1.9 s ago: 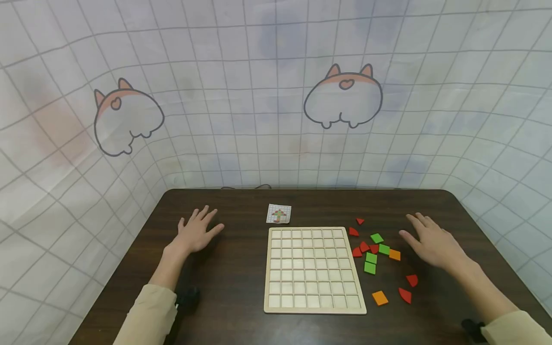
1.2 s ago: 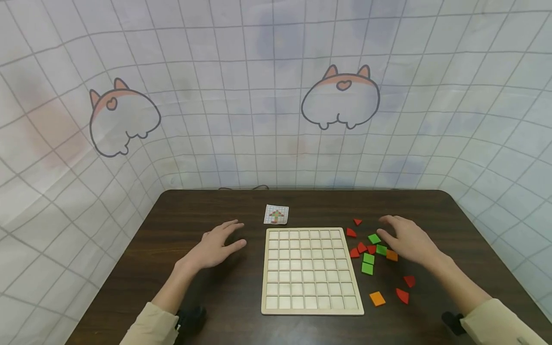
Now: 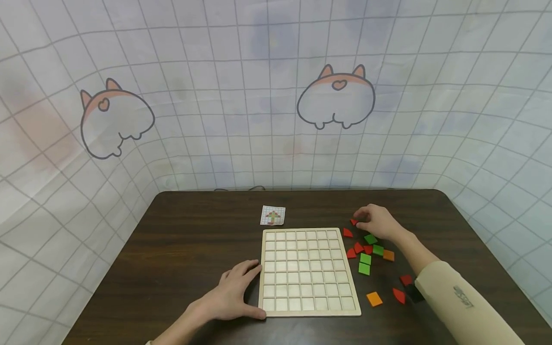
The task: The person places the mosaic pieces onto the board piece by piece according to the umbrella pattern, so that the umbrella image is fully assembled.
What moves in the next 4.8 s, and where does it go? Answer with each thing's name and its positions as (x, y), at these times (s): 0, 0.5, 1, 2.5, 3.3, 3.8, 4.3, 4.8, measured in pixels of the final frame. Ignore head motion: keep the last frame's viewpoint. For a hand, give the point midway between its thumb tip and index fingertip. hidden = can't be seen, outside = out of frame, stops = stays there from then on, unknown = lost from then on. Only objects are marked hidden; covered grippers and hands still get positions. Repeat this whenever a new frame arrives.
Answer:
small red triangle tile: (354, 221) (353, 222) (354, 222) (348, 225) (323, 232) (310, 239) (303, 243) (302, 244)
right hand: (351, 220) (348, 221) (349, 221) (344, 224) (320, 231) (308, 237) (301, 241) (301, 242)

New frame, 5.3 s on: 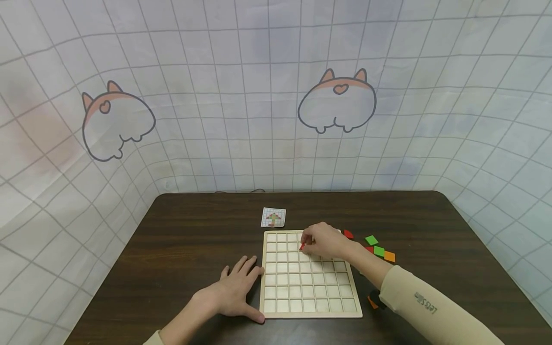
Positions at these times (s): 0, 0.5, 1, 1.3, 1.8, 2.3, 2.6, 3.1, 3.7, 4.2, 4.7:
red quarter-circle tile: (359, 250) (359, 250) (359, 250) (359, 250) (359, 250) (359, 250) (359, 249) (358, 245) (359, 244) (357, 241) (343, 236)
right hand: (300, 244) (302, 242) (317, 235) (330, 233) (348, 230) (354, 239) (353, 243) (352, 243) (355, 244) (353, 241) (340, 236)

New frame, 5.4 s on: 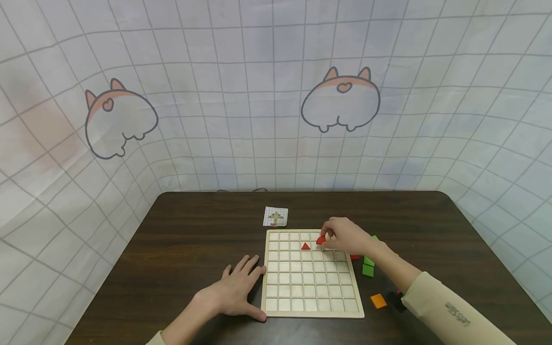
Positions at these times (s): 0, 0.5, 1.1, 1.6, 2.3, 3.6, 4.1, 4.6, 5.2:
red quarter-circle tile: (321, 241) (312, 241) (304, 246) (297, 252) stops
right hand: (319, 239) (311, 240) (304, 244) (297, 250) (295, 251) (345, 241) (368, 237) stops

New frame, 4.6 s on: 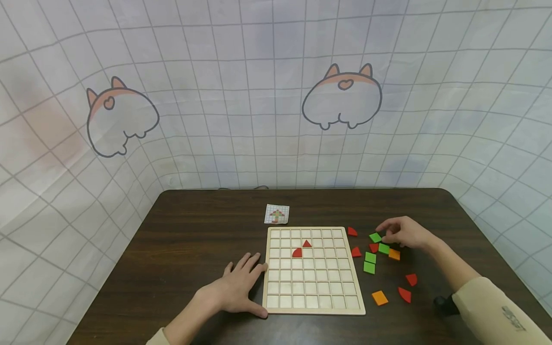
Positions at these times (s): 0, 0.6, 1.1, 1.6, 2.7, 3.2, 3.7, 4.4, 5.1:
green square tile: (375, 238) (374, 237) (375, 235) (375, 233) (341, 232) (325, 240) (315, 248) (310, 252) (309, 252)
right hand: (374, 233) (372, 235) (373, 234) (373, 232) (342, 231) (326, 238) (316, 245) (311, 249) (310, 248)

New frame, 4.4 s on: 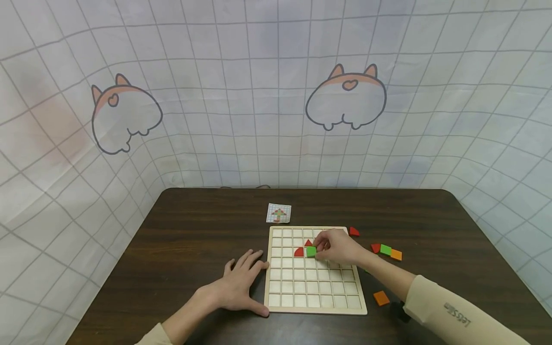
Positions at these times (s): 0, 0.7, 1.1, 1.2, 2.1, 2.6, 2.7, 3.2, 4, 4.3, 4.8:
right hand: (312, 249) (312, 248) (312, 249) (313, 248) (329, 235) (347, 227) (351, 225) (359, 228) (348, 230) stops

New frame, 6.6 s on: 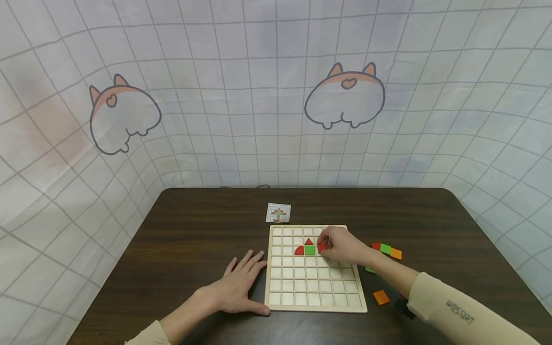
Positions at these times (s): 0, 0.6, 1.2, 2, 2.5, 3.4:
right hand: (317, 245) (318, 246) (318, 247) (332, 240) (349, 240) (354, 249)

